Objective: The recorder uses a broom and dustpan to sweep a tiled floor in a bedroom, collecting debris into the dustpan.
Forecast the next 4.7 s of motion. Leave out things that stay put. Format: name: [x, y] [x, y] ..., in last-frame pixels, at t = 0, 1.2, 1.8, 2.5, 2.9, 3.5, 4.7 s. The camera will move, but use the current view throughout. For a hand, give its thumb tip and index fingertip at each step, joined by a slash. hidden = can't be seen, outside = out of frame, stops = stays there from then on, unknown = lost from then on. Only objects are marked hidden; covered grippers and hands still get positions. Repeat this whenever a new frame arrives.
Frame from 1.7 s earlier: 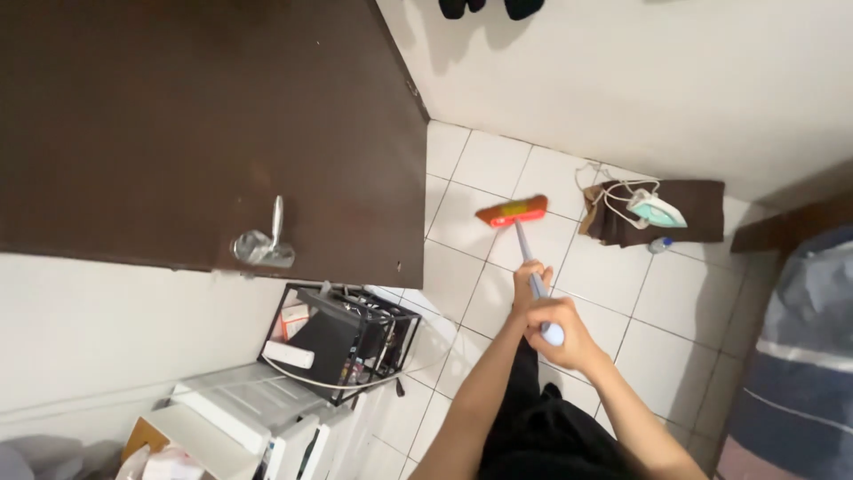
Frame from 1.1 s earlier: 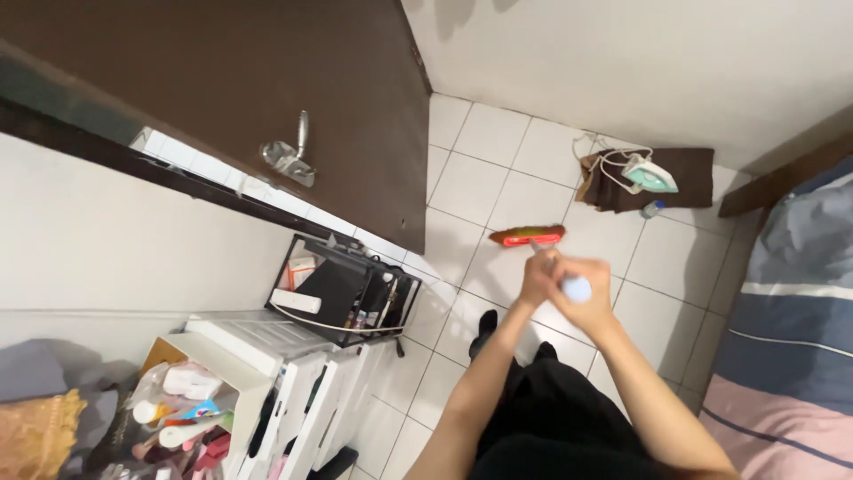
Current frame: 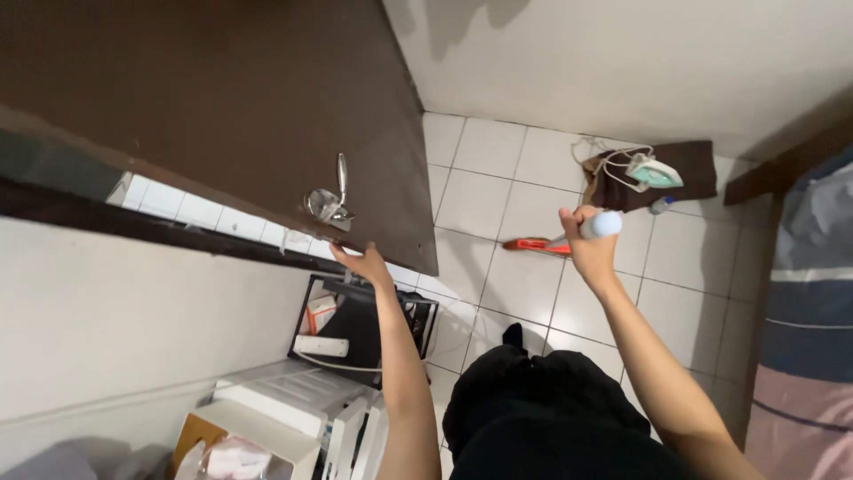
red broom with light blue handle: [562, 241] [763, 241] [726, 254] [577, 223] [512, 201] [508, 212] [374, 160]
dark brown door with silver handle: [260, 113] [468, 56] [451, 35] stops
left hand: [371, 239]/[331, 240] [581, 135]/[545, 144] [721, 285]/[717, 261] [574, 241]/[566, 242] [509, 217]/[503, 213] [525, 205]/[517, 213] [404, 187]/[404, 189]
right hand: [562, 209]/[576, 234] [837, 253]/[814, 281] [732, 220]/[744, 216] [632, 207]/[643, 222] [569, 182]/[571, 200] [455, 187]/[473, 192] [278, 92]/[306, 100]

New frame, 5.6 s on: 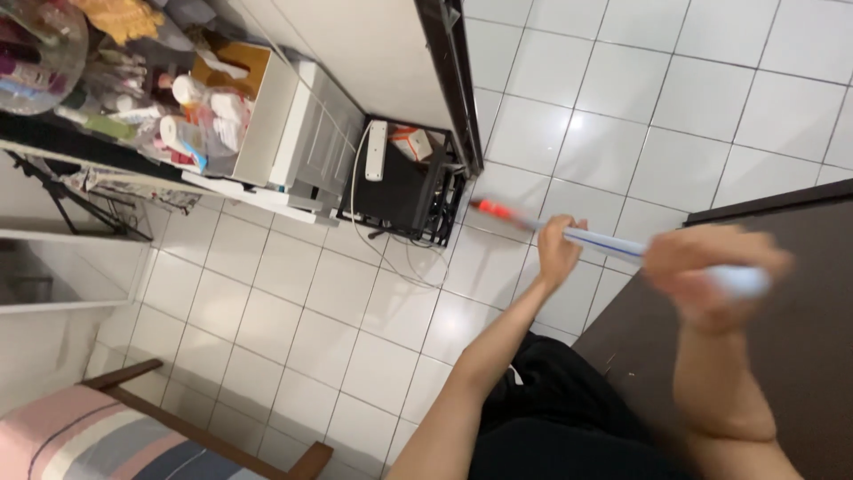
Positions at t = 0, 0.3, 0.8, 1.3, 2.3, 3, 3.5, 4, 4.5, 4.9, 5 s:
red broom with light blue handle: [586, 239] [545, 269] [553, 214] [576, 145] [615, 112] [648, 181] [609, 103] [726, 135] [657, 147] [661, 84] [686, 62]
left hand: [583, 223]/[570, 232] [538, 281]/[534, 287] [555, 218]/[553, 214] [584, 152]/[576, 159] [614, 127]/[607, 136] [653, 204]/[644, 214] [612, 109]/[601, 121] [714, 190]/[693, 186] [641, 177]/[630, 179] [643, 103]/[631, 106] [656, 94]/[645, 97]
right hand: [681, 266]/[679, 280] [610, 200]/[614, 229] [601, 193]/[606, 207] [621, 140]/[628, 152] [740, 96]/[741, 101] [688, 131]/[701, 150] [643, 113]/[662, 125] outside [731, 85]/[721, 117] [767, 54]/[753, 78] [805, 34]/[788, 66]

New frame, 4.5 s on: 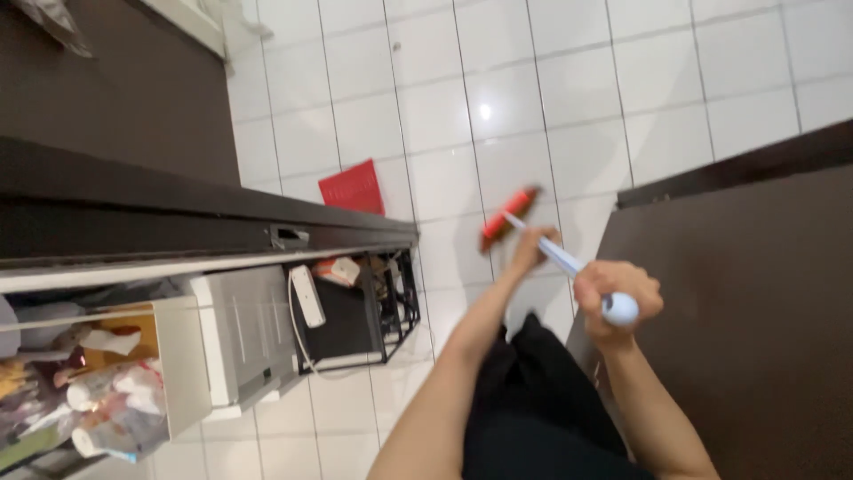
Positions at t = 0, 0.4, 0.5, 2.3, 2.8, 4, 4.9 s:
red broom with light blue handle: [552, 251] [530, 179] [541, 158] outside outside outside outside
left hand: [557, 238]/[548, 243] [527, 164]/[518, 171] [534, 156]/[525, 163] outside [551, 7]/[546, 3] outside outside
right hand: [578, 271]/[584, 294] [599, 196]/[598, 214] [621, 181]/[621, 205] outside outside outside outside

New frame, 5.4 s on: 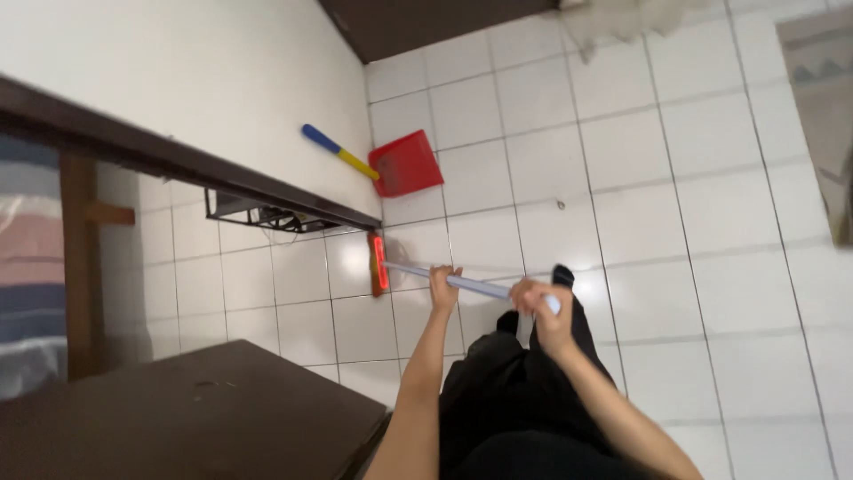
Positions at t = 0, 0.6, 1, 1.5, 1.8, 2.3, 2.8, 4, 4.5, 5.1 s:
red broom with light blue handle: [464, 283] [633, 198] [639, 204] [634, 208] [661, 161] [558, 150] [436, 102] [449, 107] [500, 133] [562, 130]
red dustpan with yellow and blue handle: [403, 165] [403, 165] [403, 165] [403, 165] [403, 165] [403, 165] [403, 165] [403, 169] [386, 140] [384, 139]
left hand: [464, 267]/[456, 270] [636, 199]/[619, 210] [621, 201]/[614, 214] [615, 201]/[605, 216] [657, 154]/[638, 173] [553, 141]/[550, 148] [410, 132]/[398, 121] [343, 146]/[332, 144] [316, 121]/[305, 125] [321, 149]/[316, 157]
right hand: [537, 296]/[540, 316] [745, 206]/[745, 234] outside [748, 171]/[757, 204] [755, 184]/[765, 200] [567, 148]/[555, 126] [423, 134]/[423, 129] [432, 137]/[433, 135] [470, 149]/[474, 150] [526, 137]/[527, 136]

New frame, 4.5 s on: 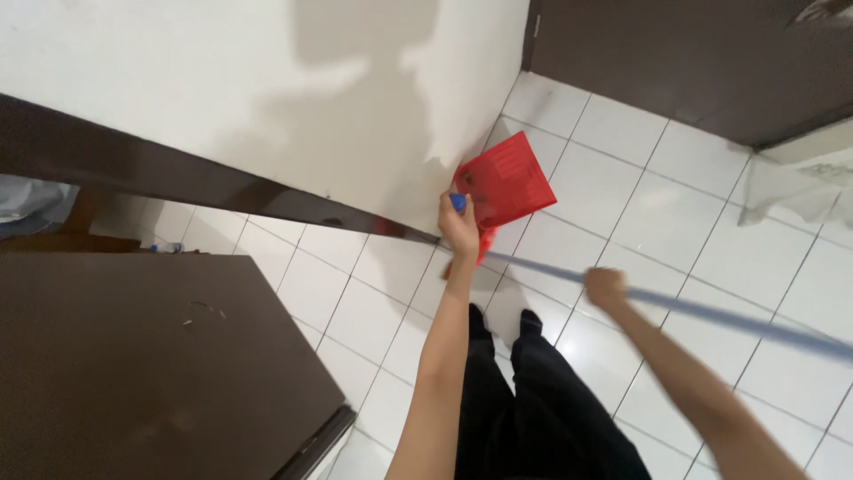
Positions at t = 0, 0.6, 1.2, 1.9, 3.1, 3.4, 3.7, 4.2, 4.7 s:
red broom with light blue handle: [634, 293] [691, 316] [662, 235] [711, 300] [757, 366] [769, 283] [690, 208] [623, 214] [730, 298]
red dustpan with yellow and blue handle: [503, 184] [503, 184] [456, 277] [463, 256] [483, 225] [497, 206] [509, 200] [534, 214] [506, 214]
left hand: [469, 195]/[454, 190] [456, 233]/[445, 233] [422, 333]/[412, 334] [447, 287]/[439, 287] [475, 240]/[466, 238] [482, 220]/[472, 220] [501, 194]/[493, 193] [515, 196]/[509, 187] [510, 176]/[508, 156]
right hand: [592, 284]/[594, 286] [650, 294]/[650, 291] [620, 228]/[620, 228] [672, 285]/[675, 283] [737, 353]/[736, 353] [748, 275]/[752, 284] [646, 177]/[647, 172] [592, 193]/[594, 192] [703, 274]/[707, 279]

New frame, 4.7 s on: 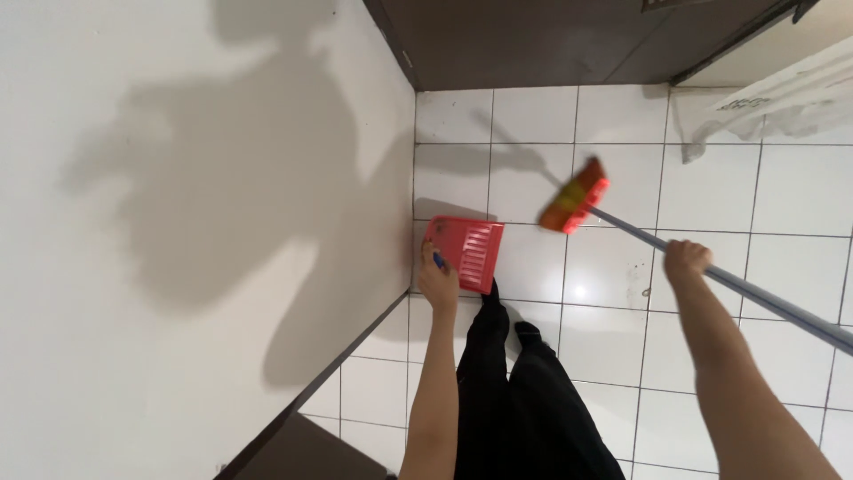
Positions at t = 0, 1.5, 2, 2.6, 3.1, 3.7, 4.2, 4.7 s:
red broom with light blue handle: [706, 271] [651, 188] [578, 211] [759, 311] [731, 222] [757, 297] [745, 227] [738, 343]
red dustpan with yellow and blue handle: [462, 253] [479, 207] [488, 201] [537, 169] [580, 125] [603, 148] [625, 143] [613, 145]
left hand: [442, 257]/[431, 240] [458, 212]/[445, 186] [463, 207]/[454, 189] [511, 176]/[505, 158] [536, 149]/[528, 140] [563, 148]/[558, 141] stops
right hand: [672, 254]/[677, 257] [612, 178]/[616, 178] [528, 166]/[530, 162] [729, 285]/[729, 285] [703, 181]/[698, 183] [740, 257]/[741, 257] [730, 180]/[728, 179] [723, 298]/[722, 300]

